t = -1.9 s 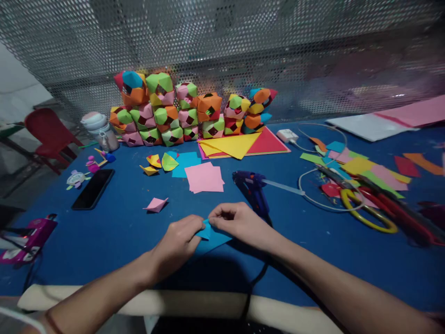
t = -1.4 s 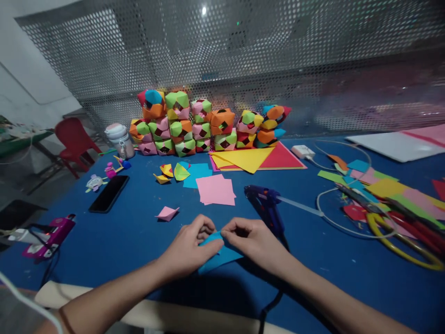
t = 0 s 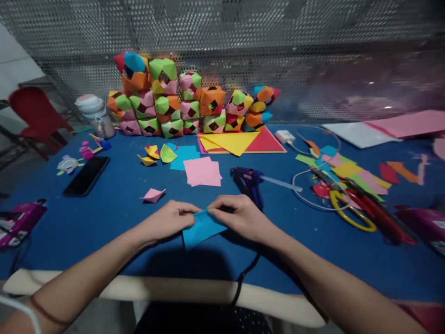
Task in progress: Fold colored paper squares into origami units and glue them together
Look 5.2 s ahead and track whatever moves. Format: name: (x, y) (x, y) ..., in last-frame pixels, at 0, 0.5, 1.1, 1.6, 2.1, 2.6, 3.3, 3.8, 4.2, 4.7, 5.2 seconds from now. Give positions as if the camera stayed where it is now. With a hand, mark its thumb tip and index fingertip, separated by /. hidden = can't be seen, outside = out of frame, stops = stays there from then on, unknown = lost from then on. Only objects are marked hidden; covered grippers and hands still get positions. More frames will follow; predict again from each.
blue folded origami paper: (202, 228) (201, 215) (203, 221) (201, 222) (202, 220) (202, 225) (205, 227) (204, 235) (205, 224) (201, 221) (200, 218)
left hand: (193, 220)/(209, 217) (198, 206)/(203, 208) (201, 211)/(197, 210) (198, 210)/(192, 212) (196, 210)/(191, 212) (197, 213)/(192, 215) (203, 217)/(199, 214) (200, 217)/(194, 227) (199, 208)/(201, 212) (195, 211)/(195, 213) (194, 208)/(196, 211)
right hand: (212, 211)/(209, 217) (207, 211)/(205, 201) (210, 205)/(208, 207) (208, 207)/(204, 212) (205, 206)/(202, 203) (202, 212)/(201, 212) (207, 209)/(205, 217) (204, 215)/(199, 212) (207, 209)/(202, 212) (206, 209)/(199, 212) (204, 208)/(199, 215)

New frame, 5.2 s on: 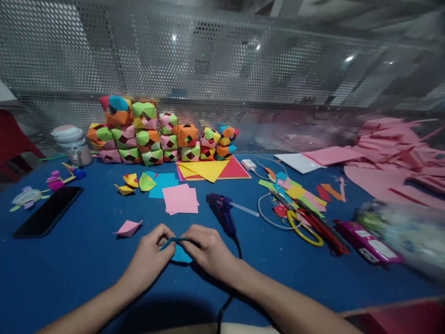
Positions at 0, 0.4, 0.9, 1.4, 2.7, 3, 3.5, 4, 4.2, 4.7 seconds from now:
left hand: (174, 241)/(175, 244) (174, 238)/(172, 238) (178, 242)/(173, 241) (179, 243)/(175, 246) (182, 248)/(178, 248) (178, 243)/(176, 245) (175, 242)/(178, 240) (173, 237)/(176, 231) (179, 237)/(182, 234) (179, 236)/(179, 232)
right hand: (182, 241)/(178, 248) (186, 234)/(186, 232) (186, 239)/(186, 235) (189, 245)/(183, 245) (184, 242)/(179, 245) (185, 243)/(184, 249) (184, 243)/(184, 248) (182, 241)/(178, 241) (182, 238)/(178, 237) (179, 236)/(180, 236)

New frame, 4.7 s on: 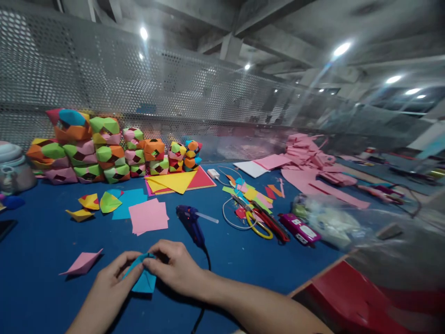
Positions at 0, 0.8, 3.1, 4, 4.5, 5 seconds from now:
blue folded origami paper: (143, 276) (145, 276) (149, 284) hidden hidden (147, 277)

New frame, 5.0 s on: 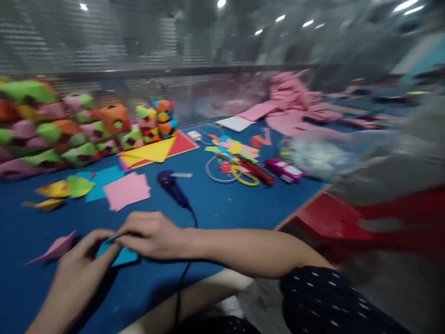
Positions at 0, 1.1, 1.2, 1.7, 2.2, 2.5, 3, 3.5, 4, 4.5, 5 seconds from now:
blue folded origami paper: (120, 252) (118, 257) (119, 256) (119, 259) (119, 255) (119, 257) (123, 264) (124, 269) (121, 258) (122, 259) (116, 260)
left hand: (117, 245)/(113, 240) (119, 246)/(115, 249) (120, 246)/(119, 247) (118, 251)/(124, 253) (115, 247)/(112, 257) (113, 248)/(118, 256) (118, 251)/(121, 257) (123, 256)/(124, 262) (116, 249)/(117, 251) (121, 250)/(121, 248) (116, 253)/(113, 252)
right hand: (117, 243)/(114, 242) (126, 239)/(127, 245) (127, 239)/(128, 245) (127, 243)/(127, 249) (123, 241)/(128, 243) (124, 242)/(128, 248) (120, 245)/(117, 250) (118, 249)/(121, 257) (122, 244)/(131, 252) (123, 241)/(124, 250) (124, 242)/(126, 249)

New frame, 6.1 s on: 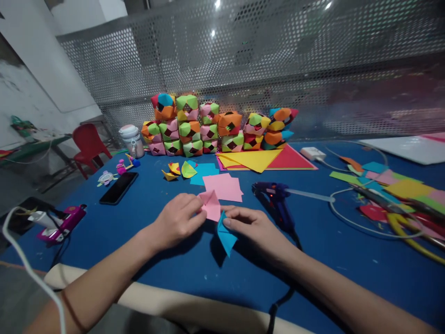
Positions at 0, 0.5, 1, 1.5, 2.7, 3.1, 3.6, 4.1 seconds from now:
blue folded origami paper: (226, 236) (223, 233) (232, 212) hidden (217, 207) (218, 206) (215, 234) (216, 237)
pink folded origami unit: (210, 205) (216, 214) (207, 207) (219, 218) (220, 222) (219, 222) (223, 226) (224, 229)
left hand: (202, 217)/(205, 218) (210, 213)/(215, 200) (205, 201)/(204, 204) (214, 216)/(208, 214) (217, 219)/(218, 211) (219, 213)/(216, 213) (217, 217)/(216, 220) (218, 219)/(219, 221)
right hand: (223, 220)/(225, 226) (226, 219)/(221, 224) (237, 204)/(236, 209) (230, 207)/(234, 210) (230, 213)/(229, 217) (225, 212)/(225, 215) (226, 215)/(222, 221) (225, 217)/(224, 226)

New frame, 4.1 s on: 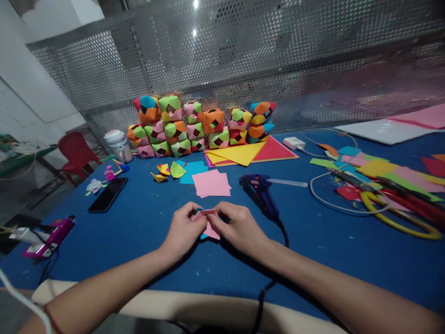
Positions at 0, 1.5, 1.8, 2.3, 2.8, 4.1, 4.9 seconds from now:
blue folded origami paper: (204, 235) (205, 233) (199, 227) (208, 229) (202, 223) hidden (202, 226)
pink folded origami unit: (211, 225) (209, 224) (203, 214) (208, 218) (205, 216) (208, 225) (209, 220)
left hand: (205, 217)/(206, 218) (204, 220)/(202, 223) (198, 214)/(195, 218) (204, 215)/(203, 216) (199, 213)/(201, 207) (209, 213)/(207, 216) (208, 208)/(210, 214)
right hand: (212, 214)/(212, 223) (213, 206)/(215, 213) (211, 209)/(213, 216) (210, 211)/(212, 222) (207, 215)/(214, 226) (214, 212)/(209, 208) (214, 208)/(211, 208)

